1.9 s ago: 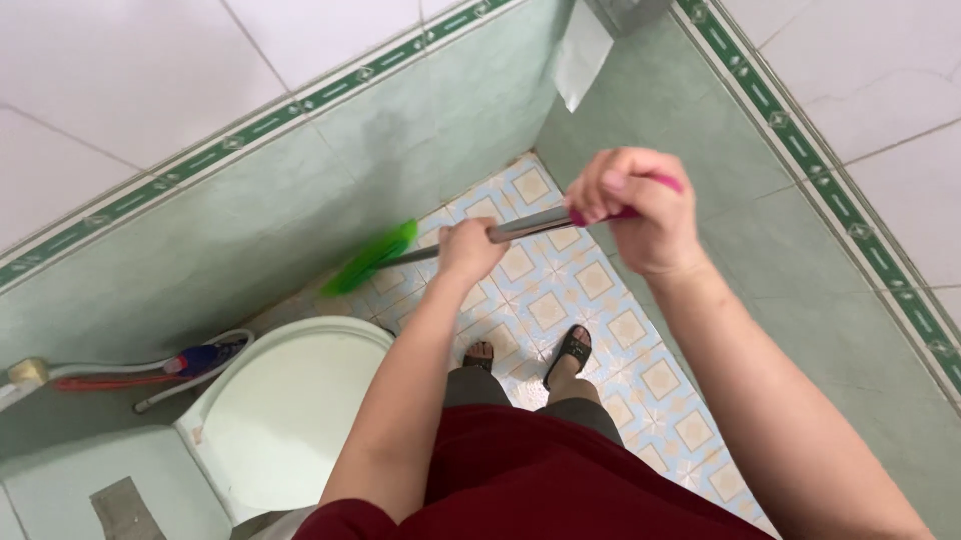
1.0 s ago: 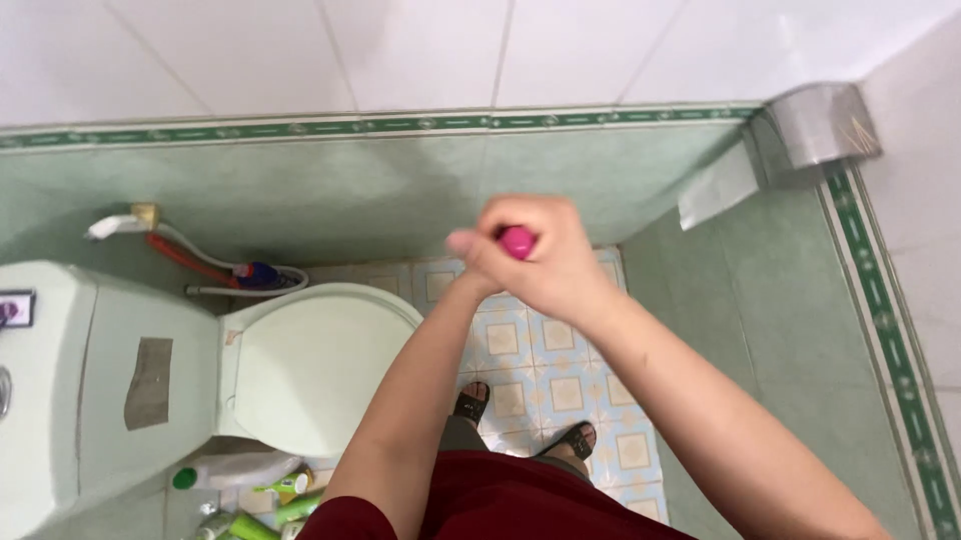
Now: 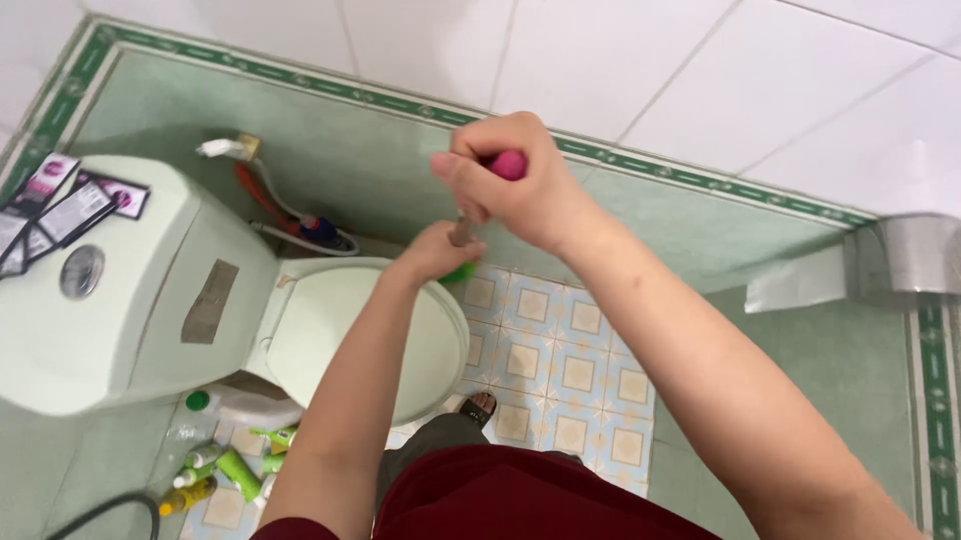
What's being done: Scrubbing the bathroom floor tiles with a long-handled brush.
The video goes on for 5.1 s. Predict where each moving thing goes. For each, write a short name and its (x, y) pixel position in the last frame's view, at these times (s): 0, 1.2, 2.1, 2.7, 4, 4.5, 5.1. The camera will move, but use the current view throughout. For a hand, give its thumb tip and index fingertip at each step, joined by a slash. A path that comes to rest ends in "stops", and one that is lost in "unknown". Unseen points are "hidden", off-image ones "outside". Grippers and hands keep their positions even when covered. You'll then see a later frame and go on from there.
long-handled green brush with pink grip: (466, 228) (647, 292) outside outside outside outside outside
left hand: (483, 249)/(472, 257) (618, 291)/(609, 285) outside outside outside outside outside
right hand: (437, 163)/(482, 198) (802, 289)/(781, 312) outside outside outside outside outside

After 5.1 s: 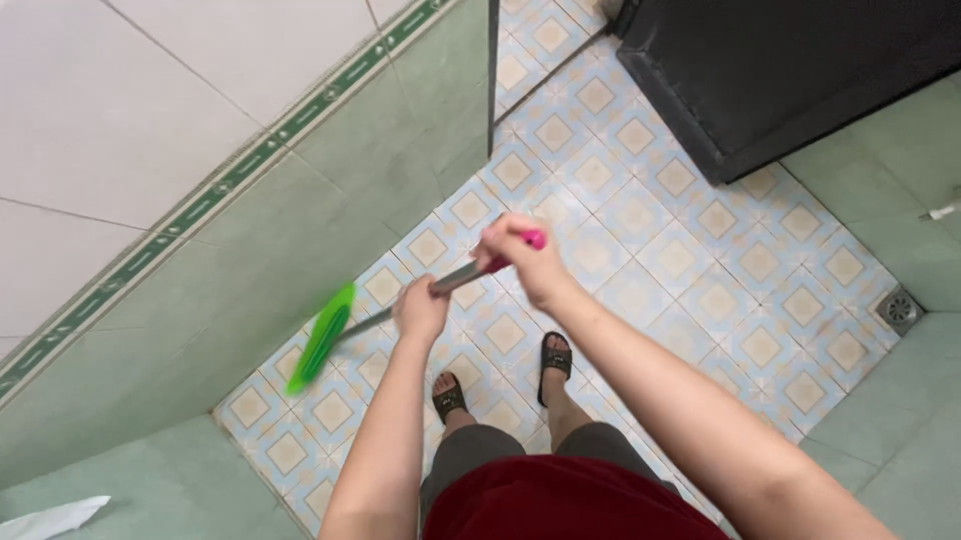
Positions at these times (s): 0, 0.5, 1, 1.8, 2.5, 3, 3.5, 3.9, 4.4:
long-handled green brush with pink grip: (440, 287) (509, 275) (647, 220) (575, 211) (637, 157) (537, 215) (450, 245) (510, 215) (468, 244)
left hand: (447, 285)/(438, 289) (504, 272)/(502, 273) (632, 226)/(624, 220) (568, 217)/(563, 212) (614, 170)/(608, 156) (532, 221)/(527, 219) (457, 244)/(410, 226) (492, 194)/(503, 189) (450, 239)/(442, 243)
right hand: (489, 236)/(491, 250) (602, 221)/(595, 247) (800, 210)/(776, 236) (650, 189)/(645, 216) (818, 86)/(784, 125) (644, 151)/(627, 180) (526, 161)/(533, 198) (553, 238)/(572, 254) (547, 171)/(561, 210)

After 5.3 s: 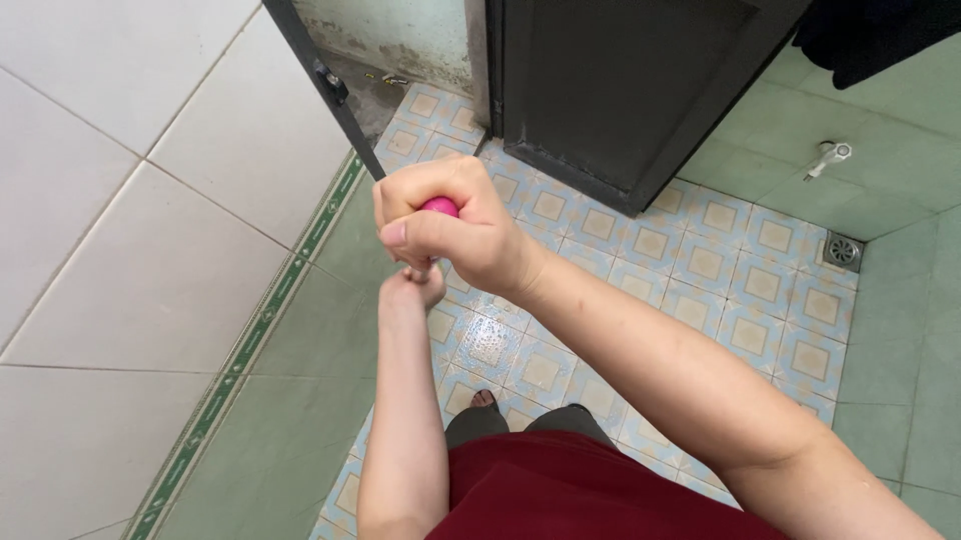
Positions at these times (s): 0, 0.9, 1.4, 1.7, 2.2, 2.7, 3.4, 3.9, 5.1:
long-handled green brush with pink grip: (420, 267) (407, 258) (418, 272) (427, 204) (425, 260) (405, 281) (405, 286) (436, 247) (372, 396)
left hand: (407, 289)/(398, 281) (403, 266)/(394, 259) (398, 281)/(395, 267) (433, 256)/(435, 238) (404, 264)/(399, 261) (389, 288)/(383, 279) (392, 294)/(388, 286) (438, 237)/(446, 232) (416, 386)/(373, 377)
right hand: (395, 230)/(434, 250) (393, 279)/(440, 278) (415, 239)/(448, 255) (412, 241)/(445, 250) (455, 208)/(476, 228) (427, 225)/(446, 245) (421, 231)/(438, 248) (442, 254)/(470, 267) (429, 333)/(430, 344)

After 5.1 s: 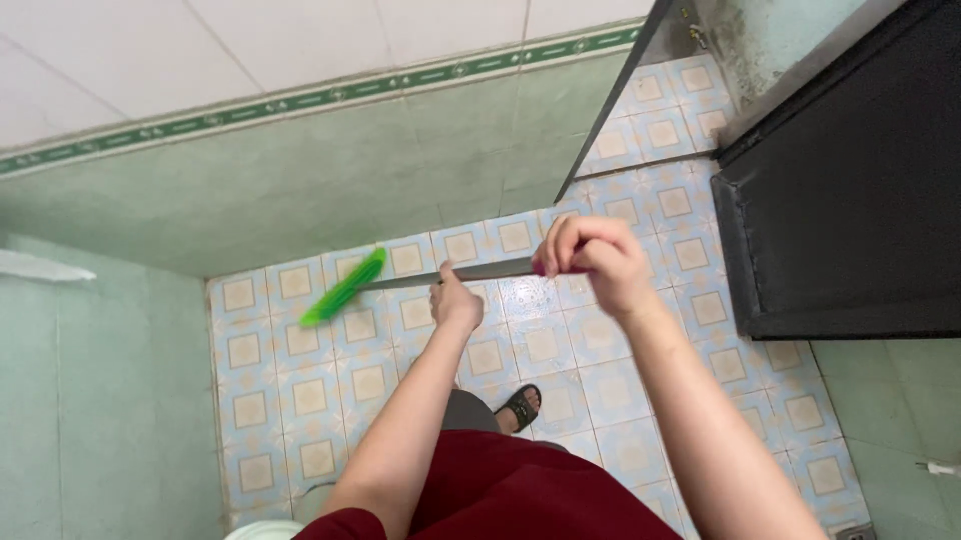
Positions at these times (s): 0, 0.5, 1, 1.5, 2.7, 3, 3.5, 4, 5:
long-handled green brush with pink grip: (458, 274) (464, 278) (259, 293) (172, 351) (279, 268) (194, 331) (250, 319) (479, 252) (482, 249)
left hand: (475, 299)/(448, 265) (491, 276)/(474, 275) (326, 273)/(319, 281) (223, 322)/(224, 325) (354, 265)/(351, 264) (255, 311)/(256, 315) (308, 305)/(305, 311) (528, 256)/(513, 259) (506, 253)/(499, 255)
right hand: (582, 258)/(574, 267) (517, 273)/(501, 275) (220, 267)/(194, 267) (141, 340)/(119, 357) (176, 233)/(146, 240) (181, 312)/(160, 325) (232, 296)/(215, 310) (493, 197)/(473, 213) (558, 223)/(537, 216)

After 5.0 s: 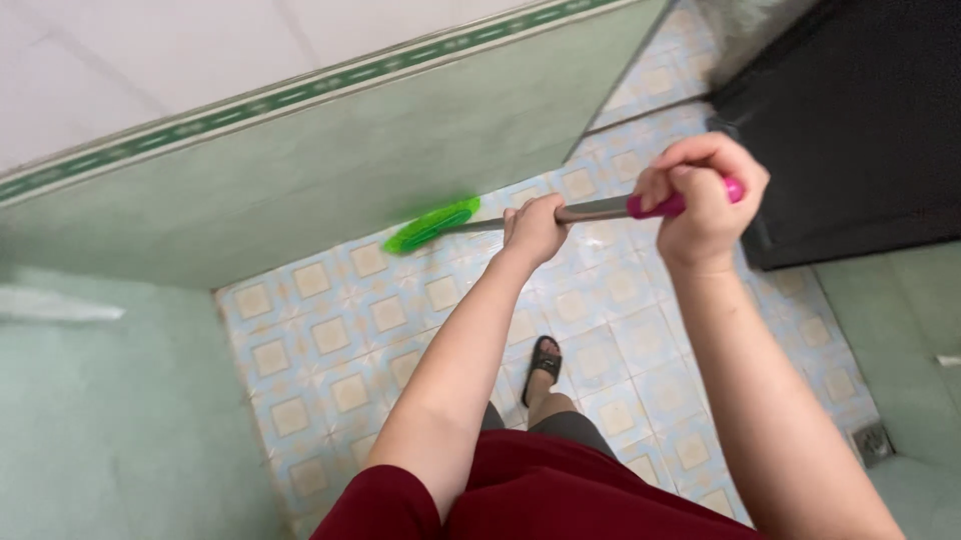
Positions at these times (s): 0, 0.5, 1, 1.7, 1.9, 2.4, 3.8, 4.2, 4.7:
long-handled green brush with pink grip: (563, 214) (324, 321) (211, 380) (60, 468) (82, 459) outside outside outside outside
left hand: (565, 222)/(558, 224) (348, 304)/(346, 298) (282, 320)/(279, 312) (150, 383)/(139, 368) (178, 362)/(164, 346) (117, 410)/(122, 401) outside outside outside
right hand: (680, 175)/(662, 169) (371, 309)/(353, 322) (133, 367)/(93, 395) outside outside outside unknown

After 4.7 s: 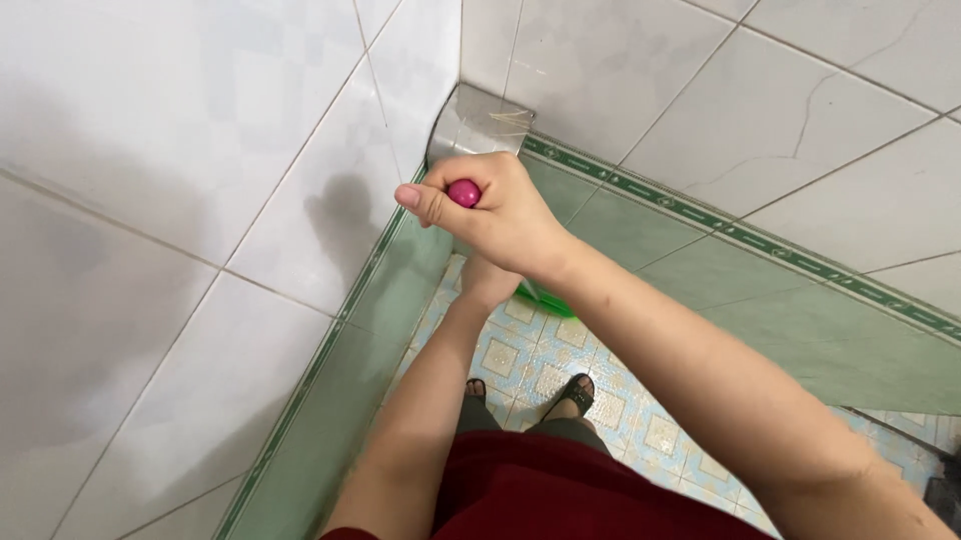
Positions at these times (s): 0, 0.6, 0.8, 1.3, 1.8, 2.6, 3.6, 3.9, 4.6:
long-handled green brush with pink grip: (488, 247) (496, 246) (507, 238) (537, 247) (637, 281) (951, 454) (621, 254) (665, 280) (726, 268)
left hand: (508, 231)/(498, 218) (526, 220)/(515, 202) (526, 233)/(518, 223) (546, 259)/(534, 260) (615, 299)/(601, 299) (895, 455)/(893, 448) (595, 263)/(600, 255) (637, 295)/(644, 288) (694, 290)/(695, 294)
right hand: (399, 194)/(422, 219) (420, 183)/(435, 211) (439, 176)/(442, 198) (558, 174)/(554, 194) (765, 185)/(742, 217) outside (754, 218)/(738, 246) (841, 245)/(826, 278) (940, 221)/(922, 263)

